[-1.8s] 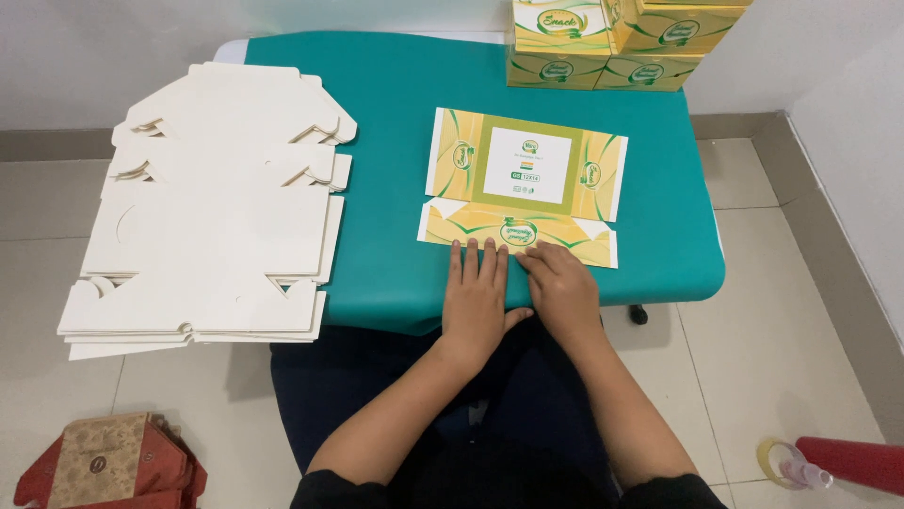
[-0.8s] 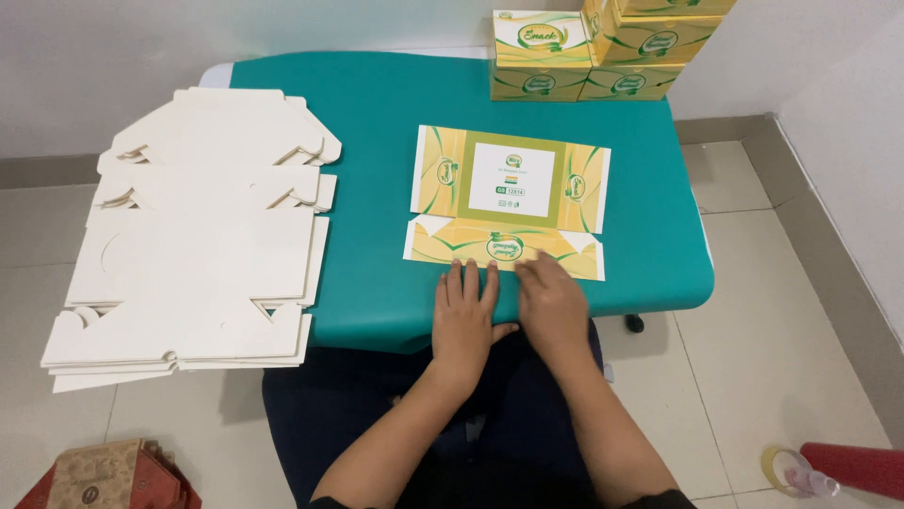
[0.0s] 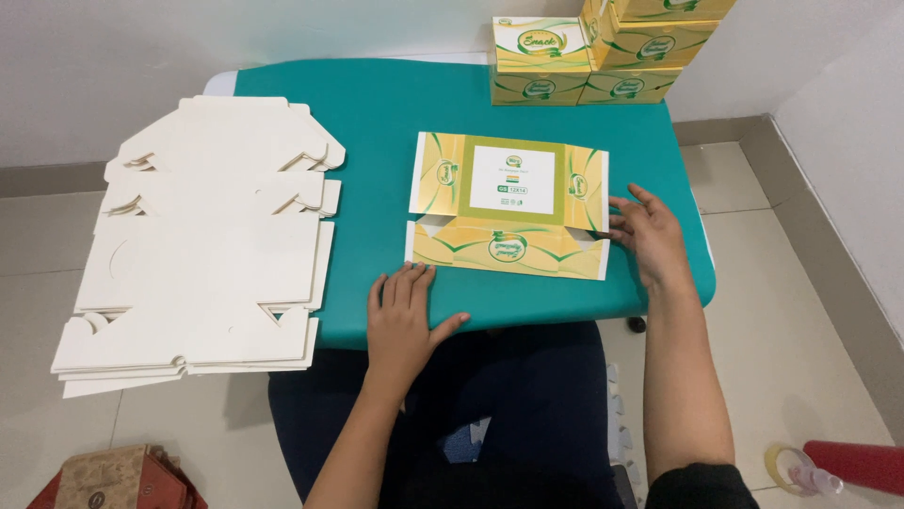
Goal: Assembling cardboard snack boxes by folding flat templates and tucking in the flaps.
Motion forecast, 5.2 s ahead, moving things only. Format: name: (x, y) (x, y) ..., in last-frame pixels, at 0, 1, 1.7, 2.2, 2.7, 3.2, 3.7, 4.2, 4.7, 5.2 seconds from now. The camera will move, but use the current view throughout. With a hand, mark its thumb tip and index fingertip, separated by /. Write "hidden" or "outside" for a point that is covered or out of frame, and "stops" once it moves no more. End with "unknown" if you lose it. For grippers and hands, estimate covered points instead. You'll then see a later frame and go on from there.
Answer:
yellow and green cardboard snack box (folding template, white inside): (510, 202) (543, 227) (529, 225) (532, 227) (531, 227) (534, 218) stops
left hand: (473, 314)/(432, 270) (428, 301)/(446, 281) (407, 269)/(403, 237) (439, 292)/(434, 271) (435, 301)/(437, 268) (436, 302)/(446, 265) (442, 303)/(452, 263) (444, 304)/(451, 262) (444, 301)/(451, 262) (455, 294)/(444, 266)
right hand: (626, 205)/(635, 189) (529, 315)/(502, 285) (429, 312)/(436, 272) (446, 305)/(439, 272) (489, 330)/(477, 296) (529, 262)/(533, 237) (485, 270)/(484, 249) (521, 272)/(527, 261) (504, 277)/(502, 264) (525, 308)/(534, 268)

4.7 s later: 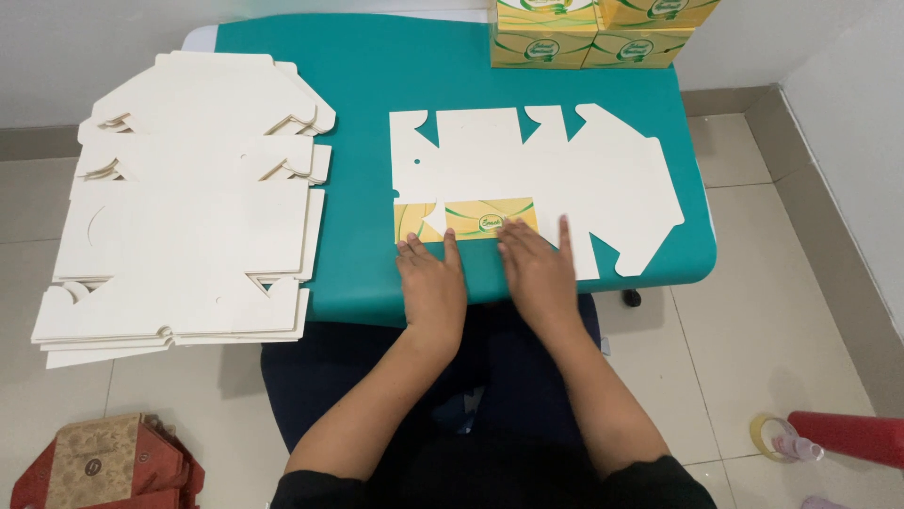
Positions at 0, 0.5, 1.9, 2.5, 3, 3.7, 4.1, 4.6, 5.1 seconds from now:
yellow and green cardboard snack box (folding template, white inside): (530, 184) (529, 184) (493, 199) (496, 198) (494, 199) (495, 197) (484, 202) stops
left hand: (438, 270)/(446, 231) (449, 263)/(439, 235) (516, 314)/(508, 256) (515, 314)/(510, 257) (517, 314)/(509, 259) (515, 307)/(511, 255) (524, 316)/(520, 244) (529, 321)/(523, 241) (531, 321)/(525, 240)
right hand: (500, 246)/(498, 233) (521, 277)/(530, 237) (522, 272)/(519, 257) (533, 254)/(531, 238) (529, 276)/(526, 253) (553, 283)/(545, 258) (598, 276)/(601, 246) (577, 243)/(585, 231) (604, 253)/(600, 244)

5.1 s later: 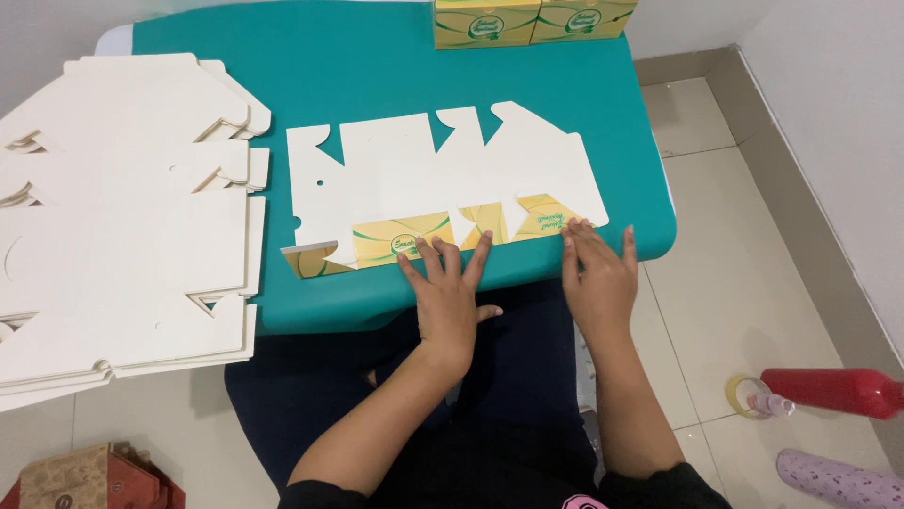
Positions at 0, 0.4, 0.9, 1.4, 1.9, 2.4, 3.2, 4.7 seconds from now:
yellow and green cardboard snack box (folding template, white inside): (439, 187) (438, 188) (435, 187) (439, 189) (438, 188) (459, 175) (487, 231) (456, 208)
left hand: (499, 314)/(486, 231) (497, 312)/(485, 231) (496, 312)/(487, 230) (498, 314)/(486, 234) (495, 307)/(484, 234) (540, 256)/(527, 245) (430, 274)/(413, 269) (344, 278)/(323, 244)
right hand: (567, 240)/(563, 230) (571, 222)/(584, 205) (575, 225)/(580, 192) (567, 168)/(565, 139) (616, 261)/(604, 221) (623, 270)/(613, 240) (500, 326)/(492, 292) (365, 245)/(369, 187)

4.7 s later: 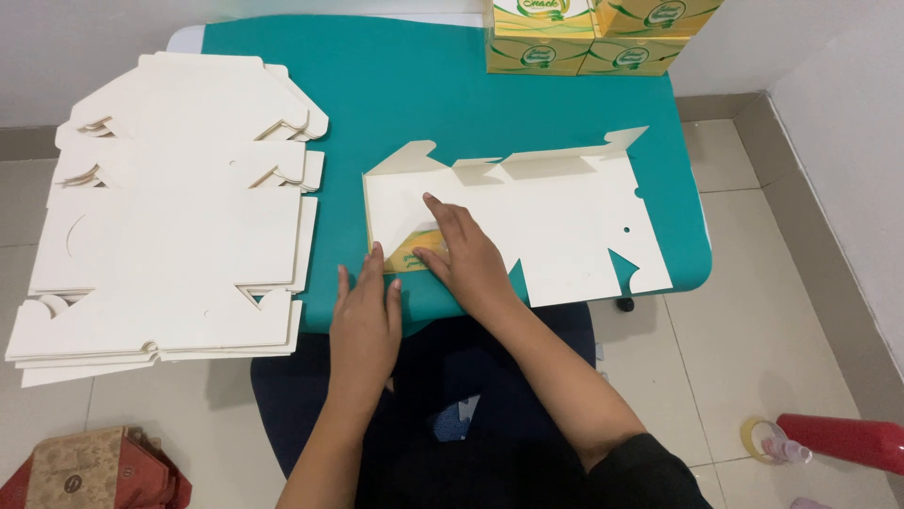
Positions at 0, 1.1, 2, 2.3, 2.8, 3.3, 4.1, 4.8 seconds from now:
left hand: (396, 280)/(376, 245) (443, 332)/(402, 263) (477, 325)/(447, 260) (494, 326)/(457, 254) (491, 323)/(467, 257) (495, 318)/(467, 260) (552, 327)/(523, 255) (544, 316)/(525, 248)
right hand: (415, 250)/(426, 194) (412, 283)/(409, 259) (500, 305)/(488, 277) (500, 258)/(524, 218) (483, 274)/(486, 253) (493, 285)/(486, 260) (599, 246)/(619, 236) (567, 265)/(565, 246)

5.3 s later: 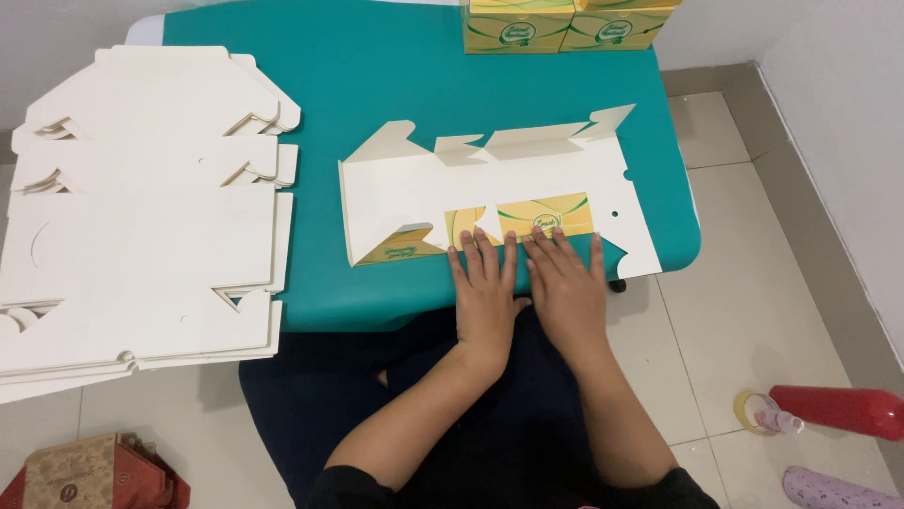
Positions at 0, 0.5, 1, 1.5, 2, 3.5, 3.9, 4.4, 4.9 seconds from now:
yellow and green cardboard snack box (folding template, white inside): (489, 189) (484, 189) (480, 187) (468, 170) (439, 155) (444, 78) (439, 77) (438, 77) (449, 57)
left hand: (527, 303)/(509, 233) (527, 298)/(508, 235) (523, 298)/(506, 232) (513, 293)/(466, 216) (477, 241)/(446, 185) (481, 116)/(478, 104) (481, 117)/(479, 105) (404, 119)/(409, 91) (470, 85)/(482, 75)
right hand: (527, 263)/(524, 238) (639, 275)/(633, 236) (608, 214)/(627, 201) (618, 227)/(614, 233) (541, 193)/(527, 181) (530, 85)/(536, 81) (506, 101)/(506, 88) (503, 101)/(502, 91) (505, 103)/(504, 98)

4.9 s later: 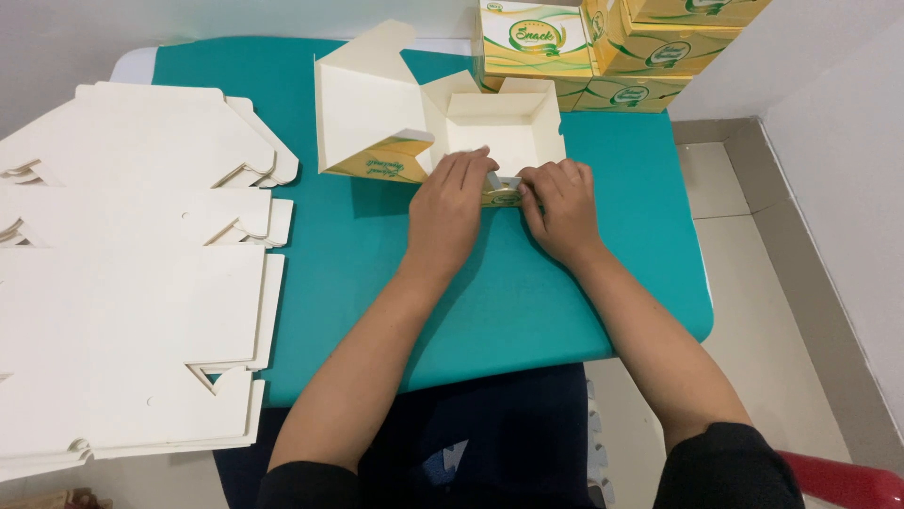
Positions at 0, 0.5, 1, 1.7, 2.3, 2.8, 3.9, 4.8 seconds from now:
yellow and green cardboard snack box (folding template, white inside): (459, 136) (465, 135) (468, 133) (512, 166) (492, 171) (508, 153) stops
left hand: (482, 170)/(496, 162) (493, 181)/(519, 150) (504, 190)/(527, 159) (436, 167)/(441, 197) (379, 122)/(361, 101) (504, 251)/(497, 175) (464, 230)/(472, 206) (449, 214)/(450, 201)
right hand: (518, 182)/(518, 177) (516, 187)/(515, 181) (519, 188)/(521, 181) (579, 172)/(556, 165) (522, 220)/(516, 196) (529, 201)/(524, 185) (504, 208)/(491, 194) (499, 215)/(492, 205)

